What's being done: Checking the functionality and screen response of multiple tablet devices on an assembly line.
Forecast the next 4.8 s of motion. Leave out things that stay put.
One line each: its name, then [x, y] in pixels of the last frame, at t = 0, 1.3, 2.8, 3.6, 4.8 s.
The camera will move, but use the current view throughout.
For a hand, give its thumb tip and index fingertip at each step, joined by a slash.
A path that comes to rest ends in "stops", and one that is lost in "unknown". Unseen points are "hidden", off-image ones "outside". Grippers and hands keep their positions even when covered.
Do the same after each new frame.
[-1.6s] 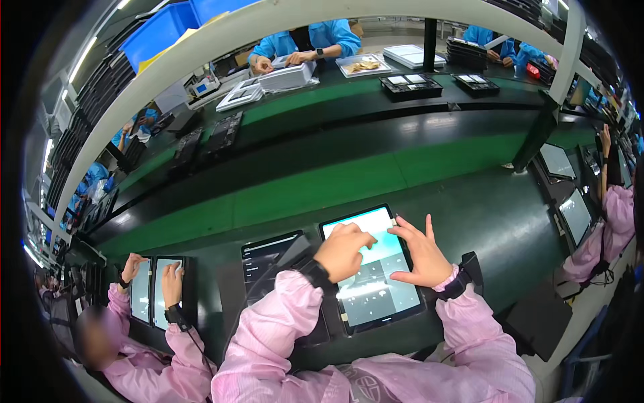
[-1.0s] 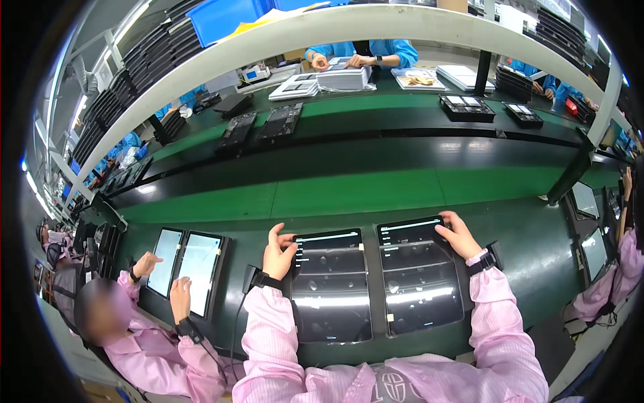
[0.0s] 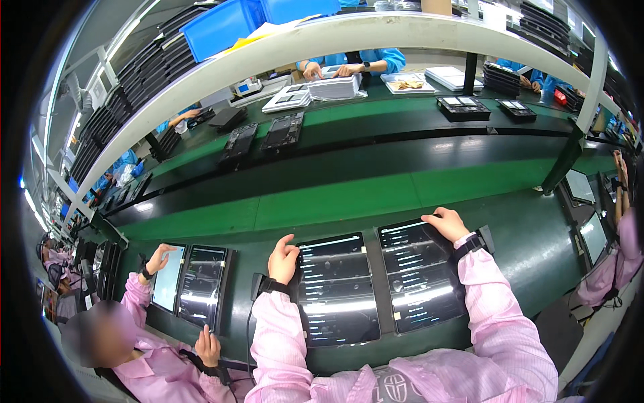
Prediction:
left hand: [297, 248]/[291, 235] [310, 333]/[283, 290] [306, 328]/[283, 290] [302, 288]/[278, 253] [350, 369]/[360, 361]
right hand: [423, 218]/[433, 219] [400, 317]/[383, 260] [396, 322]/[384, 262] [390, 286]/[393, 241] [326, 394]/[317, 379]

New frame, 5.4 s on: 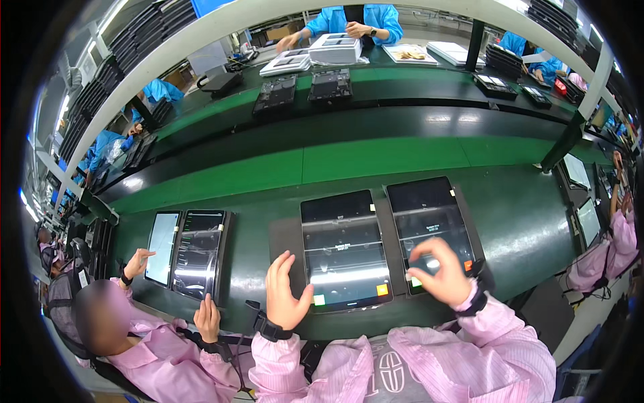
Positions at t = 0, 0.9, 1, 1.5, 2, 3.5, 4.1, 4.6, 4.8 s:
left hand: [309, 288]/[294, 256] [310, 254]/[301, 228] [311, 257]/[302, 231] [308, 259]/[301, 231] [304, 259]/[303, 232] [324, 229]/[328, 194] [317, 292]/[306, 260] [311, 302]/[313, 264] [313, 302]/[315, 264]
right hand: [411, 273]/[415, 256] [402, 255]/[411, 219] [401, 252]/[410, 218] [407, 239]/[415, 209] [447, 211]/[446, 190] [443, 208]/[448, 180] [425, 266]/[433, 211] [422, 279]/[417, 227] [419, 285]/[414, 231]

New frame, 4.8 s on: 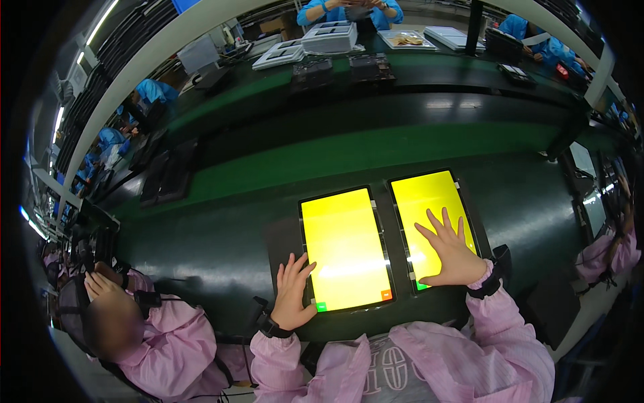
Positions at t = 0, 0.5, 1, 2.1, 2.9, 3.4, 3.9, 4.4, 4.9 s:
black foam tray with two tablets: [390, 240] [390, 240] [390, 240] [390, 240] [390, 240] [282, 236] [276, 236] [271, 234] [274, 240]
left hand: [314, 302]/[314, 264] [309, 275]/[295, 235] [307, 268]/[293, 230] [281, 277]/[257, 256] [213, 288]/[205, 285] [210, 284]/[200, 283] [209, 278]/[198, 279] [207, 274]/[196, 277] [227, 277]/[211, 277]
right hand: [422, 283]/[416, 228] [417, 261]/[417, 212] [405, 250]/[407, 206] [484, 214]/[480, 187] [383, 229]/[385, 196] [374, 232]/[375, 197] [371, 232]/[374, 195] [350, 231]/[361, 191] [348, 225]/[355, 189]

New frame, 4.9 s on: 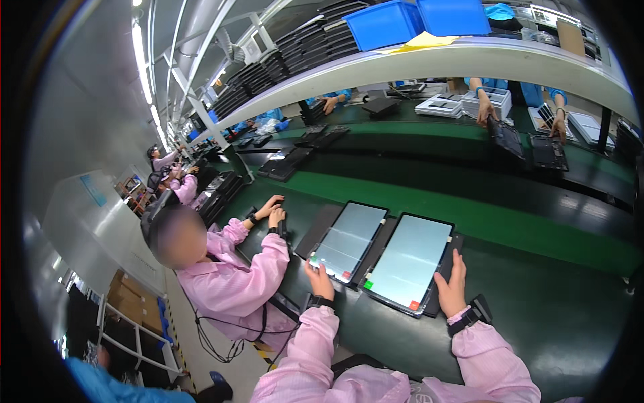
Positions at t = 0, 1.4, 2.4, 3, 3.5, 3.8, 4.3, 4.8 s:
black foam tray with two tablets: [374, 253] [375, 237] [293, 224] stops
left hand: [320, 265]/[307, 258] [429, 374]/[451, 350] [476, 344]/[485, 336] [449, 313]/[455, 302] [396, 298]/[395, 281] [416, 308]/[419, 296] [416, 305]/[418, 295] [418, 301]/[420, 292]
right hand: [436, 277]/[457, 250] [440, 280]/[456, 251] [483, 296]/[490, 278] [478, 300]/[480, 288] [561, 315]/[525, 221] unknown

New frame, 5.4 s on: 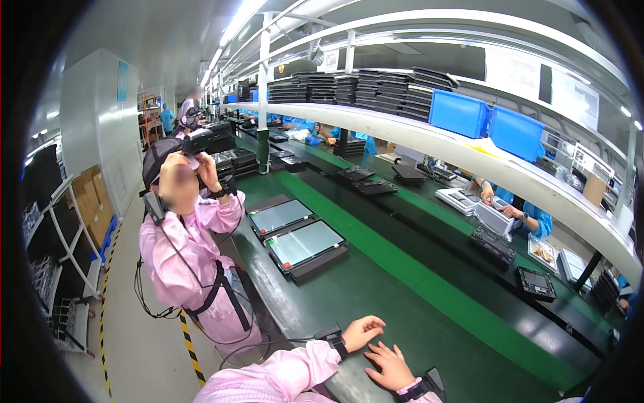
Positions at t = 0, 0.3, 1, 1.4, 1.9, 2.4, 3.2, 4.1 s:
left hand: [380, 331]/[383, 325] [375, 320]/[350, 285] [428, 398]/[434, 380] [423, 399]/[431, 383] [423, 396]/[428, 379] [413, 385]/[423, 374] outside [290, 402]/[296, 383]
right hand: [365, 372]/[365, 355] [367, 367]/[369, 352] [359, 371]/[358, 352] [366, 369]/[369, 350] [362, 369]/[366, 349] [369, 365]/[370, 350] [382, 360]/[383, 350] [382, 363]/[383, 354]

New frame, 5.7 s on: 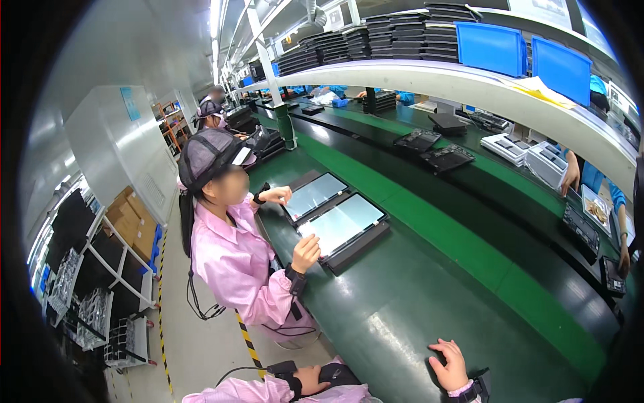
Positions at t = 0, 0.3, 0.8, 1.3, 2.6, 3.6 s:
left hand: [331, 384]/[317, 372] [333, 386]/[331, 367] [336, 383]/[338, 367] [337, 383]/[339, 367] [333, 378]/[334, 367] [335, 387]/[344, 362]

